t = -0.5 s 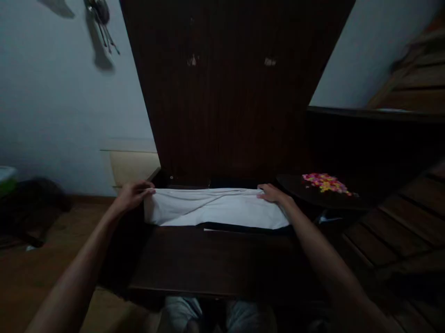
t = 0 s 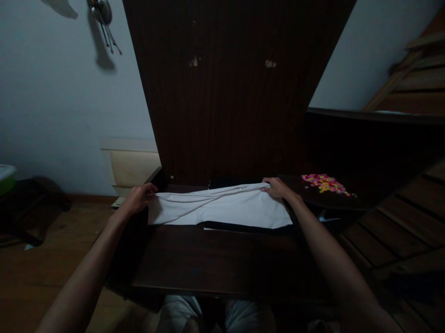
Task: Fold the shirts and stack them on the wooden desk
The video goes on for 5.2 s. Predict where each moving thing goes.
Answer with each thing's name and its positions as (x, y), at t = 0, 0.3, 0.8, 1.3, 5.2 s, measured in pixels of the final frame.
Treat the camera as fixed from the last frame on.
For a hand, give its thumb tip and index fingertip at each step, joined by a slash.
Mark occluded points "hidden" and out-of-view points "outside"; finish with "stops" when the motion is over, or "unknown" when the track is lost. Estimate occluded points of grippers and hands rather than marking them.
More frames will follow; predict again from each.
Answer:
white shirt: (220, 206) (220, 207) (222, 203) (226, 201) (213, 199)
left hand: (156, 197)/(158, 192) (156, 196)/(158, 195) (153, 189)/(152, 190) (156, 192)/(157, 193) (160, 190)/(165, 176)
right hand: (261, 190)/(262, 189) (265, 190)/(266, 189) (276, 187)/(279, 186) (281, 185)/(284, 184) (263, 202)/(263, 185)

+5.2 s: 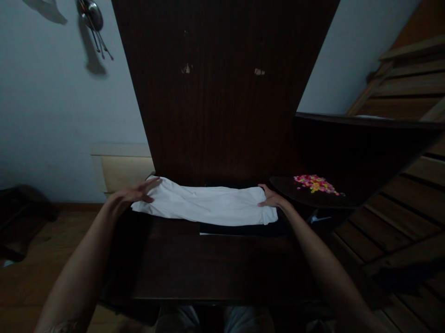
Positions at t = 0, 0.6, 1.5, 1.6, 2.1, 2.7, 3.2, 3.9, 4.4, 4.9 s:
white shirt: (209, 203) (203, 198) (222, 205) (226, 205) (231, 206) (231, 206) (232, 206) (230, 206) (236, 205) (238, 206)
left hand: (154, 196)/(158, 181) (146, 184)/(149, 167) (248, 200)/(240, 170) (257, 204)/(246, 175) (253, 221)/(252, 204) (259, 226)/(265, 216) (260, 226)/(262, 215) (253, 220)/(259, 210) (269, 219)/(276, 210) (224, 224)/(230, 210)
right hand: (258, 205)/(257, 187) (259, 197)/(254, 191) (244, 178)/(240, 182) (249, 187)/(247, 188) (258, 192)/(258, 184) (273, 214)/(270, 208) (273, 221)/(277, 226) (246, 195)/(249, 189) (261, 194)/(260, 179) (259, 206)/(262, 182)

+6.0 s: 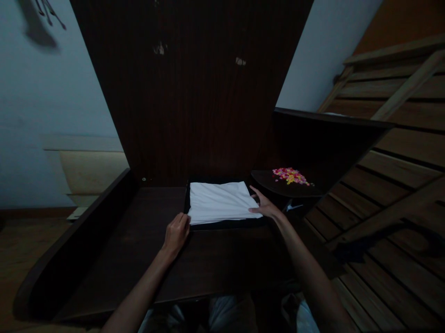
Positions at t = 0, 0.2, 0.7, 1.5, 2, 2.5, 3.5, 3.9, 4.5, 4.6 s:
left hand: (186, 221)/(189, 225) (191, 222)/(194, 223) (191, 225)/(195, 226) (197, 219)/(202, 213) (197, 223)/(202, 220) (194, 226)/(197, 228) (213, 224)/(217, 223) (209, 219)/(212, 222) (223, 218)/(225, 219) (225, 215)/(227, 216)
right hand: (248, 209)/(250, 187) (247, 204)/(249, 187) (219, 187)/(217, 183) (194, 183)/(192, 182) (219, 186)/(219, 186) (225, 183)/(225, 185) (238, 187)/(237, 182) (238, 181)/(237, 182) (250, 206)/(250, 203) (248, 207)/(248, 202)

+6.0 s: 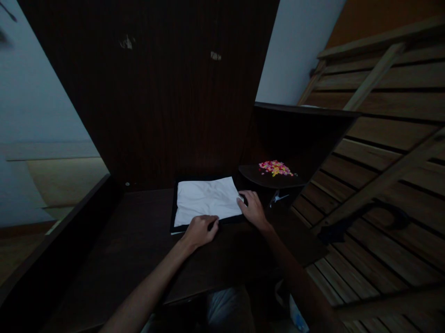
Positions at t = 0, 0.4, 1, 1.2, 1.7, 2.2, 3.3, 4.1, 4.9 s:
white shirt: (208, 200) (209, 201) (209, 201) (207, 202) (208, 204) (209, 203) (210, 191) stops
left hand: (216, 220)/(219, 217) (210, 210)/(208, 198) (187, 187)/(182, 186) (192, 185)/(188, 185) (186, 198)/(194, 192) (189, 193)/(190, 192) (185, 211)/(193, 207) (206, 213)/(210, 211) (209, 195)/(205, 183)
right hand: (238, 198)/(236, 193) (216, 194)/(215, 186) (226, 187)/(221, 177) (223, 187)/(212, 179) (223, 189)/(218, 187) (224, 191)/(223, 190) (242, 205)/(236, 207) (228, 175)/(226, 176) (225, 183)/(226, 174)

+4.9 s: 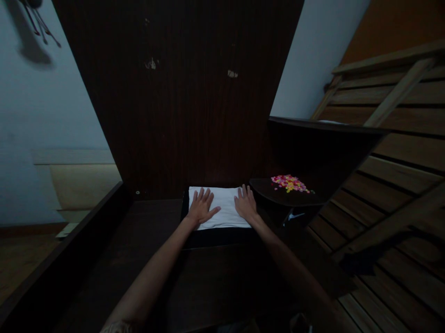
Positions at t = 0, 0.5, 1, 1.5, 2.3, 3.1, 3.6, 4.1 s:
left hand: (218, 209)/(214, 195) (221, 219)/(218, 204) (192, 240)/(194, 223) (188, 287)/(195, 266) (185, 289)/(192, 264) (185, 266)/(189, 241) (180, 294)/(189, 263) (180, 292)/(189, 264)
right hand: (235, 197)/(237, 187) (225, 199)/(226, 191) (236, 229)/(233, 216) (201, 291)/(195, 267) (204, 288)/(198, 265) (205, 264)/(200, 240) (211, 289)/(201, 266) (209, 293)/(200, 265)

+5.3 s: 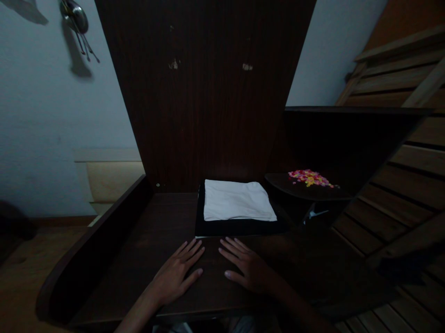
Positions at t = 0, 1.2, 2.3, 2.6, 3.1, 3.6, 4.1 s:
left hand: (200, 273)/(208, 250) (200, 272)/(207, 249) (201, 273)/(208, 250) (200, 273)/(208, 249) (201, 272)/(205, 249) outside outside

